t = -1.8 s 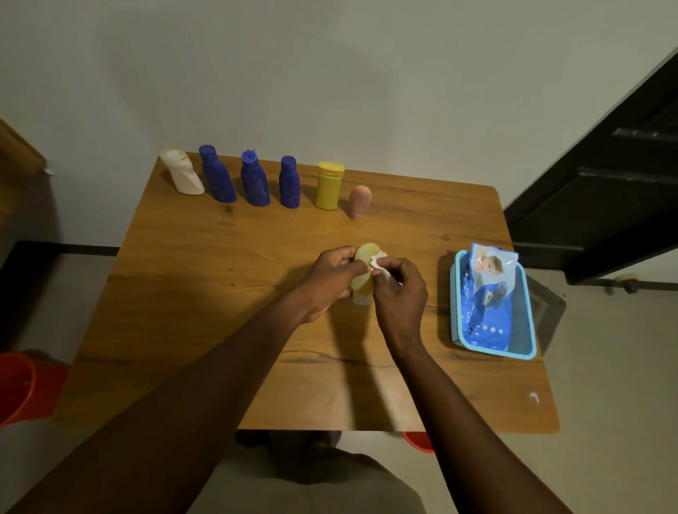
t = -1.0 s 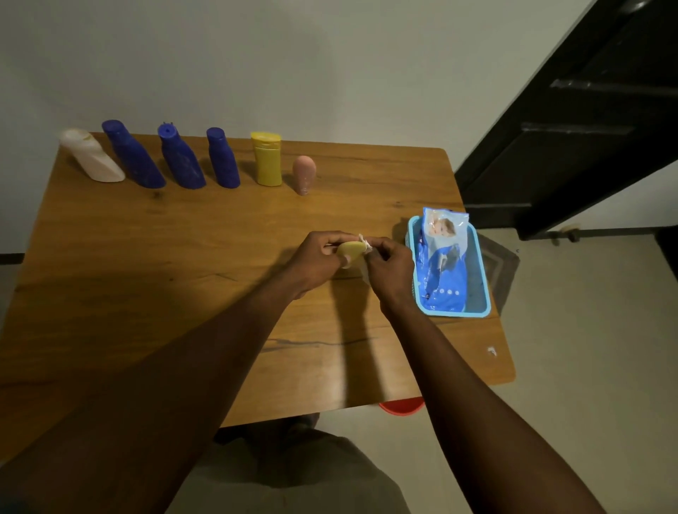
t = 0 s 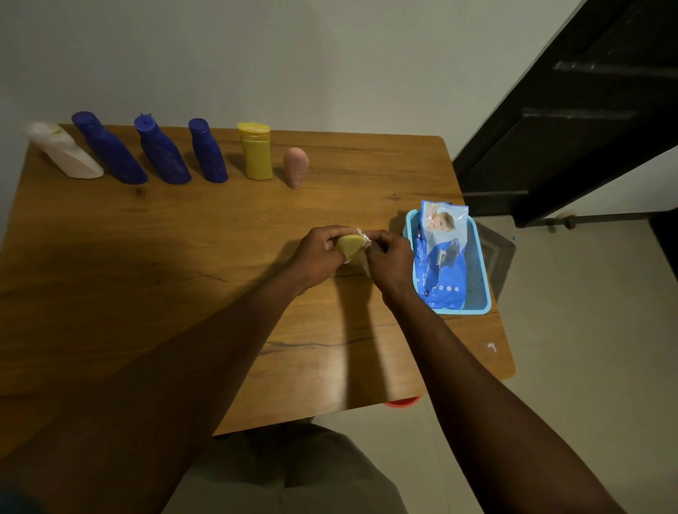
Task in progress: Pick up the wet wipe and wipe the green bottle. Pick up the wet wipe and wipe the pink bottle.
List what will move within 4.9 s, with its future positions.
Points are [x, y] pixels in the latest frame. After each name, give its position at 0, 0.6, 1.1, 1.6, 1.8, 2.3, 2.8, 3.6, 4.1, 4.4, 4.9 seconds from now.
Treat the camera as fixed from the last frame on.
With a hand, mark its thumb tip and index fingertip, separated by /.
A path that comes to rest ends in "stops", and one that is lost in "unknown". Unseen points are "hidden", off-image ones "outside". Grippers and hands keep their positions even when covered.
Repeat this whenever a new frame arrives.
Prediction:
small pink bottle: [296, 166] [296, 166] [296, 166] [300, 167] [302, 168] [306, 169] [262, 184] [251, 233] [255, 233] [249, 231] [248, 227]
white wet wipe: [364, 243] [376, 227] [343, 172] [329, 158] [333, 163] [327, 171] [276, 207] [269, 226] [273, 231] [267, 222] [267, 212]
left hand: [347, 256]/[359, 233] [330, 239]/[340, 211] [293, 168]/[300, 150] [300, 160]/[302, 146] [297, 164]/[302, 147] [308, 170]/[303, 167] [261, 180]/[265, 178] [247, 210]/[255, 206] [249, 209]/[257, 204] [244, 194]/[251, 198] [227, 200]/[253, 222]
right hand: [369, 245]/[359, 236] [381, 225]/[372, 219] [348, 170]/[336, 162] [336, 157]/[327, 148] [340, 160]/[332, 153] [335, 170]/[325, 162] [282, 209]/[273, 204] [279, 229]/[272, 218] [283, 238]/[272, 228] [263, 228]/[260, 216] [266, 218]/[261, 209]

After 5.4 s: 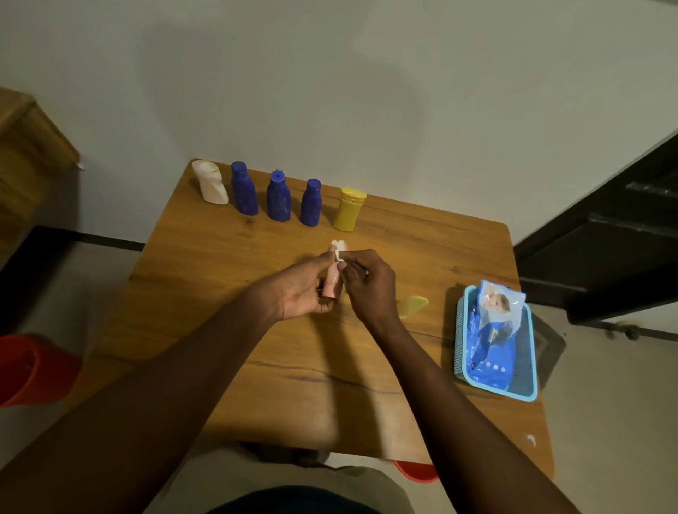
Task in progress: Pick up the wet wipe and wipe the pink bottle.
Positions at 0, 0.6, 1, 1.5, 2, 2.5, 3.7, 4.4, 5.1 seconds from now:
small pink bottle: [333, 276] [333, 268] [340, 278] [343, 284] [341, 286] [341, 287] [334, 270] stops
white wet wipe: [338, 251] [329, 266] [342, 250] [346, 255] [349, 257] [351, 256] [335, 289] [354, 277] [342, 288]
left hand: [337, 250]/[346, 267] [334, 256]/[342, 267] [341, 258]/[349, 269] [345, 265]/[351, 276] [342, 266]/[350, 279] [340, 267]/[350, 286] [336, 261]/[337, 277] [334, 261]/[335, 267] [331, 259]/[332, 252]
right hand: [347, 266]/[342, 256] [344, 278]/[333, 270] [353, 265]/[346, 255] [358, 269]/[349, 260] [363, 269]/[354, 259] [364, 269]/[356, 257] [354, 301]/[339, 287] [362, 288]/[351, 275] [349, 290]/[342, 278]

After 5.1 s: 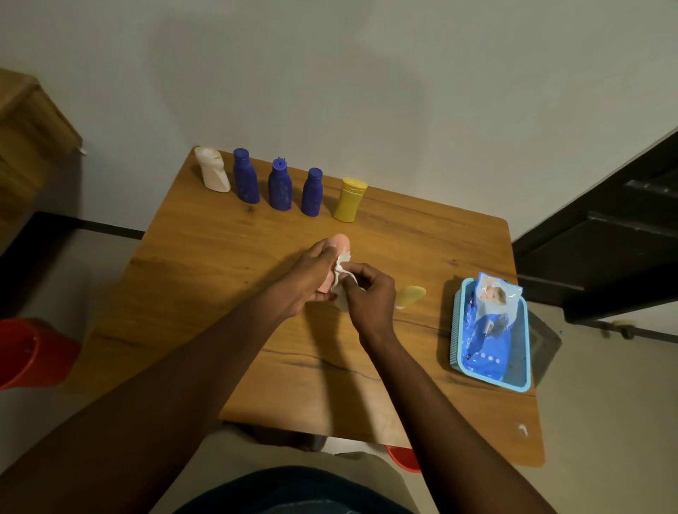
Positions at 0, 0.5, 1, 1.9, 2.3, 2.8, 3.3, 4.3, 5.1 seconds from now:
small pink bottle: [335, 258] [332, 277] [334, 259] [323, 254] [339, 256] [336, 255] [336, 261] [329, 265] [334, 278]
white wet wipe: [341, 276] [352, 249] [349, 245] [328, 276] [357, 250] [328, 268] [334, 262] [338, 268] [340, 251]
left hand: [331, 246]/[332, 240] [348, 245]/[347, 248] [352, 252]/[343, 250] [329, 232]/[346, 251] [347, 235]/[356, 242] [336, 238]/[351, 259] [339, 252]/[346, 261] [323, 251]/[335, 257] [334, 254]/[347, 261]
right hand: [348, 277]/[341, 266] [362, 255]/[350, 242] [355, 259]/[349, 241] [339, 288]/[327, 271] [365, 257]/[359, 237] [342, 290]/[331, 269] [337, 279]/[331, 267] [351, 285]/[340, 265] [349, 265]/[341, 250]

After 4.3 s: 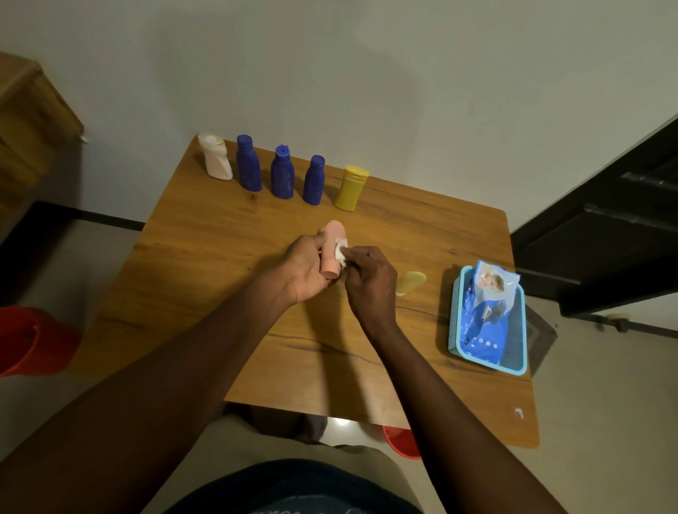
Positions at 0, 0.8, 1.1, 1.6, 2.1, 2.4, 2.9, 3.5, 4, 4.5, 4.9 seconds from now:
small pink bottle: [332, 249] [336, 261] [334, 245] [334, 254] [336, 249] [339, 247] [327, 230] [321, 232] [321, 227] [327, 236] [327, 224]
white wet wipe: [341, 251] [343, 234] [330, 262] [349, 240] [347, 242] [359, 237] [338, 277] [337, 257] [339, 255] [338, 279] [337, 261]
left hand: [326, 235]/[338, 242] [337, 237]/[349, 245] [332, 239]/[343, 249] [347, 243]/[344, 238] [352, 260]/[358, 242] [357, 257]/[347, 231] [341, 225]/[323, 222] [341, 233]/[330, 241] [345, 226]/[320, 229] [339, 229]/[321, 229] [341, 225]/[323, 223]
right hand: [354, 267]/[343, 248] [352, 248]/[344, 234] [342, 273]/[328, 262] [359, 256]/[348, 236] [350, 244]/[340, 233] [367, 244]/[354, 228] [347, 265]/[346, 254] [344, 264]/[347, 258] [345, 262]/[346, 255] [350, 264]/[341, 270] [330, 266]/[342, 252]

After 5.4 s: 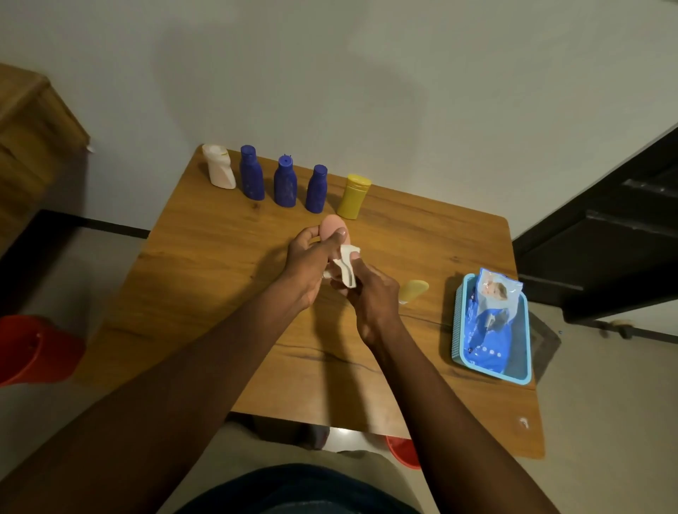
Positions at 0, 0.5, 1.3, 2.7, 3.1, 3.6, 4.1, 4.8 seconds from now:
small pink bottle: [334, 232] [336, 237] [342, 267] [382, 259] [388, 279] stops
white wet wipe: [346, 265] [349, 265] [353, 242] [393, 289] [436, 261] [428, 260] [428, 259] [424, 251]
left hand: [345, 231]/[331, 230] [348, 241]/[337, 238] [360, 266]/[359, 250] [386, 271]/[385, 249] [390, 291]/[389, 271] [393, 295]/[391, 276] [393, 296]/[392, 275] [391, 289]/[389, 266]
right hand: [351, 257]/[340, 260] [352, 258]/[353, 257] [356, 237]/[352, 234] [398, 291]/[397, 284] [441, 264]/[439, 254] [433, 262]/[428, 252] [433, 260]/[428, 251] [428, 251]/[424, 242]

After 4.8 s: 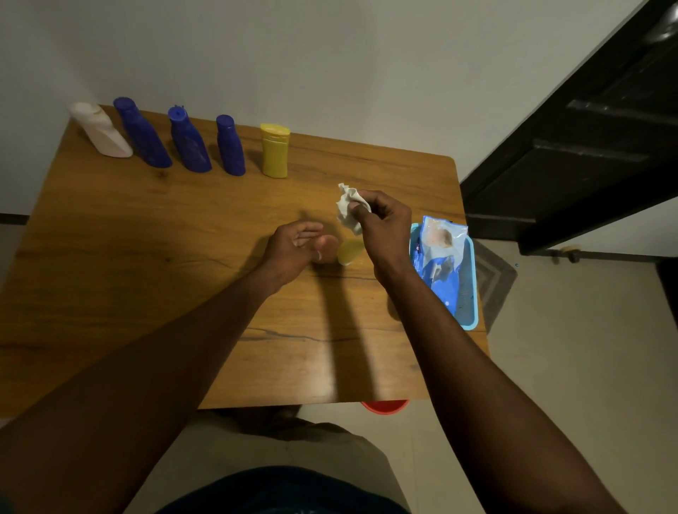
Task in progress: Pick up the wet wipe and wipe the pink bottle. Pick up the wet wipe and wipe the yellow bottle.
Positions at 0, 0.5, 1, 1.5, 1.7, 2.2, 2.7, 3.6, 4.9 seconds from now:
yellow bottle: [274, 150] [274, 150] [276, 148] [278, 151] [274, 149] [229, 190] [220, 197] [203, 209] [212, 213]
white wet wipe: [351, 208] [318, 170] [294, 153] [295, 143] [294, 132] [235, 163] [223, 190] [204, 188] [202, 167]
left hand: [325, 254]/[322, 228] [274, 168]/[280, 147] [266, 148]/[269, 106] [276, 153]/[276, 139] [275, 153]/[274, 142] [238, 189]/[231, 186] [221, 213]/[211, 208] [207, 215]/[202, 202] [204, 197]/[209, 186]
right hand: [356, 207]/[350, 197] [325, 168]/[315, 159] [300, 147]/[294, 139] [302, 137]/[294, 132] [301, 129]/[290, 118] [244, 185]/[232, 169] [240, 233]/[213, 196] [228, 232]/[199, 186] [186, 182]/[197, 156]

